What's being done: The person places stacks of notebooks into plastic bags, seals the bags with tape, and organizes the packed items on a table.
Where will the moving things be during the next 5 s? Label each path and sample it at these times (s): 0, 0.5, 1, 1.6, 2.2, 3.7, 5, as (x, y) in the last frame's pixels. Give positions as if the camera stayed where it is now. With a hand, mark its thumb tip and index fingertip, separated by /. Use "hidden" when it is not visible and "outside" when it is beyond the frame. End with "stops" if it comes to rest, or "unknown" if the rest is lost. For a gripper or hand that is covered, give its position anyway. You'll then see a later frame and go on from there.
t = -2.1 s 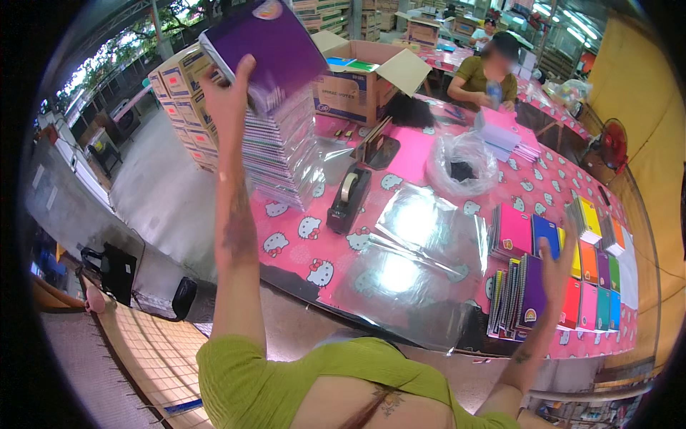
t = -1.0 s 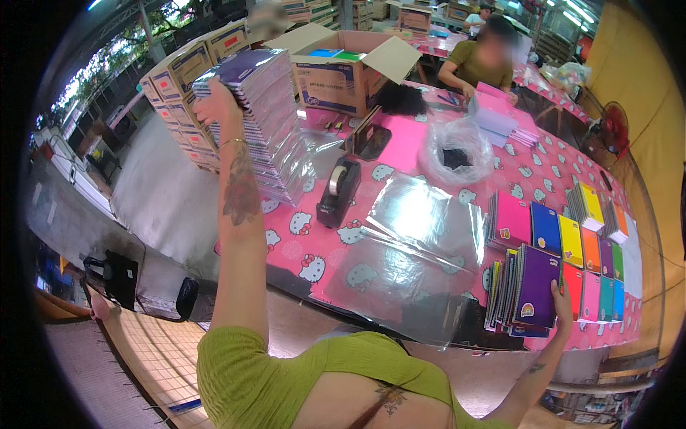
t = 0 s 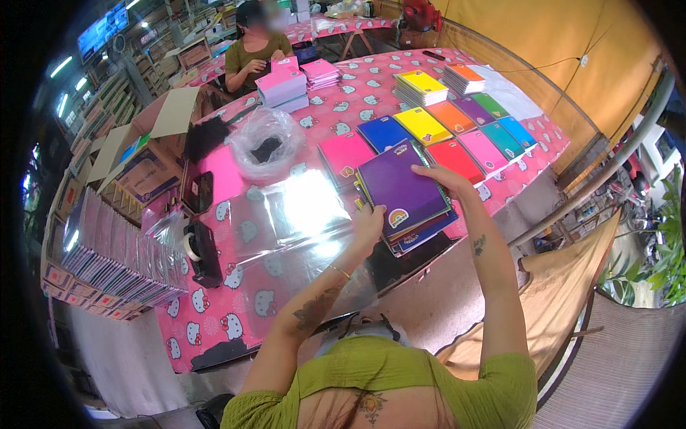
stack of spiral notebooks with purple and blue covers: (401, 189) (352, 197) (192, 306) (193, 318) (194, 312) (283, 245) (283, 245)
clear plastic wrapping sheet: (300, 247) (300, 247) (300, 247) (300, 247) (300, 247) (300, 276) (291, 248)
left hand: (383, 206)/(383, 212) (346, 240)/(358, 234) (197, 328)/(174, 309) (197, 334)/(172, 319) (200, 326)/(170, 302) (280, 319)/(276, 312) (240, 253)/(242, 253)
right hand: (413, 168)/(410, 177) (372, 155)/(352, 157) (204, 308)/(189, 264) (202, 323)/(190, 288) (205, 321)/(191, 289) (340, 298)/(336, 292) (337, 229)/(337, 231)

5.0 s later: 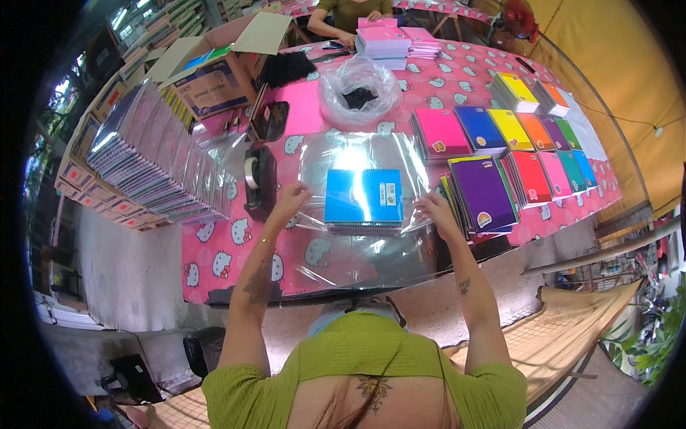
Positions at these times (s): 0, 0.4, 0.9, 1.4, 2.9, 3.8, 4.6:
clear plastic wrapping sheet: (363, 204) (366, 199) (369, 194) (370, 185) (361, 193) stops
left hand: (309, 192)/(310, 193) (320, 196)/(324, 204) (316, 191)/(313, 195) (366, 153)/(366, 146) (373, 214)/(371, 197) (256, 213)/(251, 220) (365, 217)/(349, 214)
right hand: (420, 200)/(417, 202) (409, 197)/(405, 200) (359, 239)/(368, 211) (351, 243)/(357, 215) (380, 225)/(375, 203) (383, 230)/(382, 208) (374, 224)/(374, 201)

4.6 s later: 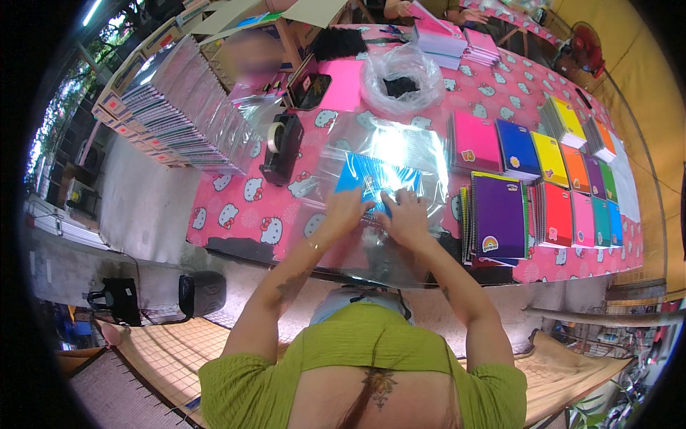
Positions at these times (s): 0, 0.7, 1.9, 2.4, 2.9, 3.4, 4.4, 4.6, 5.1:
stack of spiral notebooks with purple and blue covers: (377, 184) (371, 186) (346, 188) (366, 192) (373, 185) (367, 188) (375, 181) (368, 186) (368, 185)
clear plastic wrapping sheet: (375, 183) (374, 178) (346, 174) (366, 179) (374, 170) (367, 174) (375, 173) (367, 179) (368, 180)
left hand: (373, 205)/(359, 198) (311, 173)/(306, 155) (332, 156)/(338, 147) (376, 162)/(381, 152) (367, 144)/(355, 106) (356, 157)/(367, 139) (354, 156)/(354, 137) (277, 161)/(274, 156) (267, 173)/(265, 175)
right hand: (379, 214)/(386, 192) (419, 137)/(409, 133) (342, 180)/(348, 161) (385, 205)/(373, 176) (382, 136)/(387, 126) (373, 118)/(372, 100) (391, 162)/(391, 146) (386, 158)/(388, 149) (391, 156)/(392, 144)

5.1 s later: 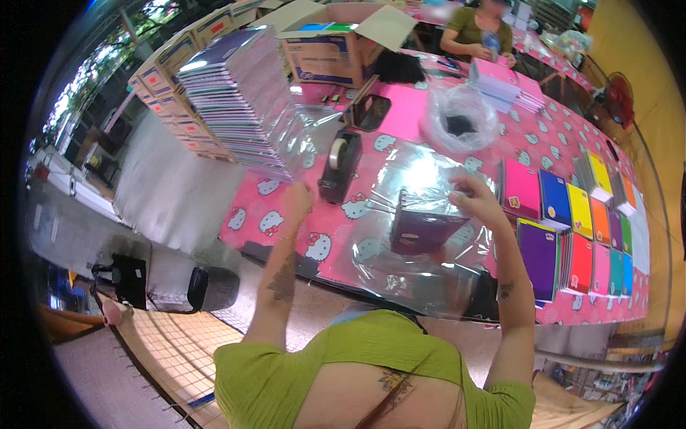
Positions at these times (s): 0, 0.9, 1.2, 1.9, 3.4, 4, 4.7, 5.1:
stack of spiral notebooks with purple and blue covers: (427, 220) (444, 220) (453, 210) (401, 234) (420, 234) (431, 230) (420, 240) (417, 239)
clear plastic wrapping sheet: (427, 214) (444, 220) (453, 208) (402, 226) (424, 223) (434, 216) (420, 233) (418, 232)
left hand: (318, 189)/(315, 190) (445, 223)/(445, 188) (418, 221)/(408, 187) (326, 176)/(326, 175) (444, 203)/(449, 196) (427, 182)/(437, 166) (409, 220)/(421, 202) (413, 218)/(424, 200)
right hand: (453, 196)/(453, 184) (424, 247)/(417, 247) (448, 231)/(430, 217) (424, 215)/(433, 187) (430, 246)/(432, 218) (435, 182)/(441, 173) (437, 226)/(435, 208) (437, 222)/(439, 211)

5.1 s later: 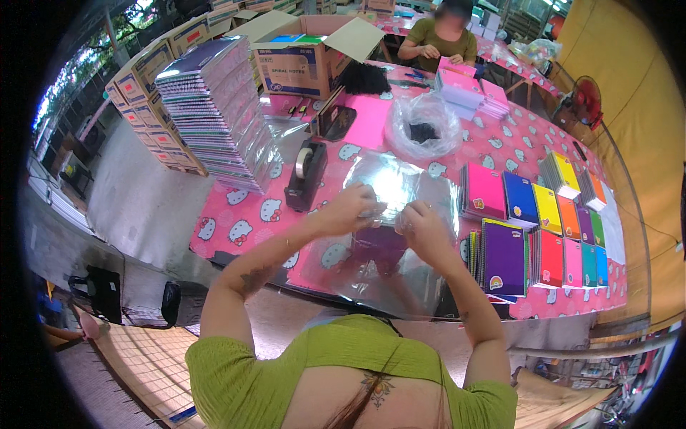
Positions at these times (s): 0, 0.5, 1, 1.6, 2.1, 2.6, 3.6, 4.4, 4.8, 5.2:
stack of spiral notebooks with purple and blue covers: (381, 238) (387, 227) (388, 224) (387, 225) (387, 221) (386, 217) (197, 40) stops
stack of spiral notebooks with purple and blue covers: (503, 258) (503, 258) (503, 258) (503, 258) (503, 258) (503, 258) (495, 259) (493, 256) (489, 248) (474, 262)
clear plastic wrapping sheet: (381, 232) (387, 220) (388, 218) (387, 219) (388, 217) (386, 214) (197, 40) stops
left hand: (377, 222)/(387, 204) (384, 202)/(382, 190) (302, 180)/(297, 175) (281, 197)/(281, 199) (387, 199)/(385, 200) (361, 233)/(358, 202) (454, 229)/(448, 214) (484, 258)/(480, 256) (480, 253)/(477, 255) (432, 281)/(457, 277)
right hand: (401, 224)/(402, 214) (404, 208)/(406, 188) (406, 200)/(407, 190) (410, 202)/(410, 193) (404, 203)/(406, 191) (401, 235)/(428, 198) (518, 260)/(514, 264) (504, 249)/(502, 246) (505, 247)/(517, 239) (498, 257)/(482, 240)

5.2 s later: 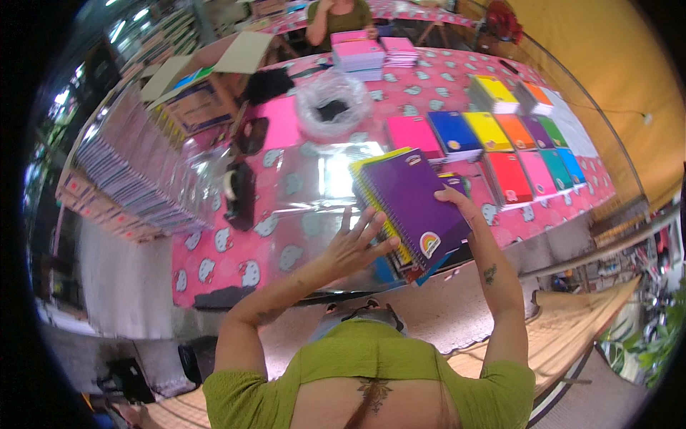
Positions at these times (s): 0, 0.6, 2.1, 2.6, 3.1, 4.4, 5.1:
stack of spiral notebooks with purple and blue covers: (413, 210) (207, 262) (209, 263) (302, 223) (338, 205) (331, 201) (338, 202)
clear plastic wrapping sheet: (322, 214) (322, 214) (322, 214) (322, 214) (322, 214) (335, 207) (340, 199)
left hand: (379, 245)/(394, 231) (223, 283)/(204, 266) (216, 274)/(196, 256) (280, 219)/(285, 222) (324, 199)/(303, 205) (294, 196)/(291, 193) (334, 160)/(333, 160)
right hand: (434, 196)/(417, 186) (233, 261)/(223, 218) (221, 273)/(212, 237) (334, 223)/(337, 219) (367, 200)/(369, 206) (351, 225)/(351, 209) (323, 244)/(324, 220)

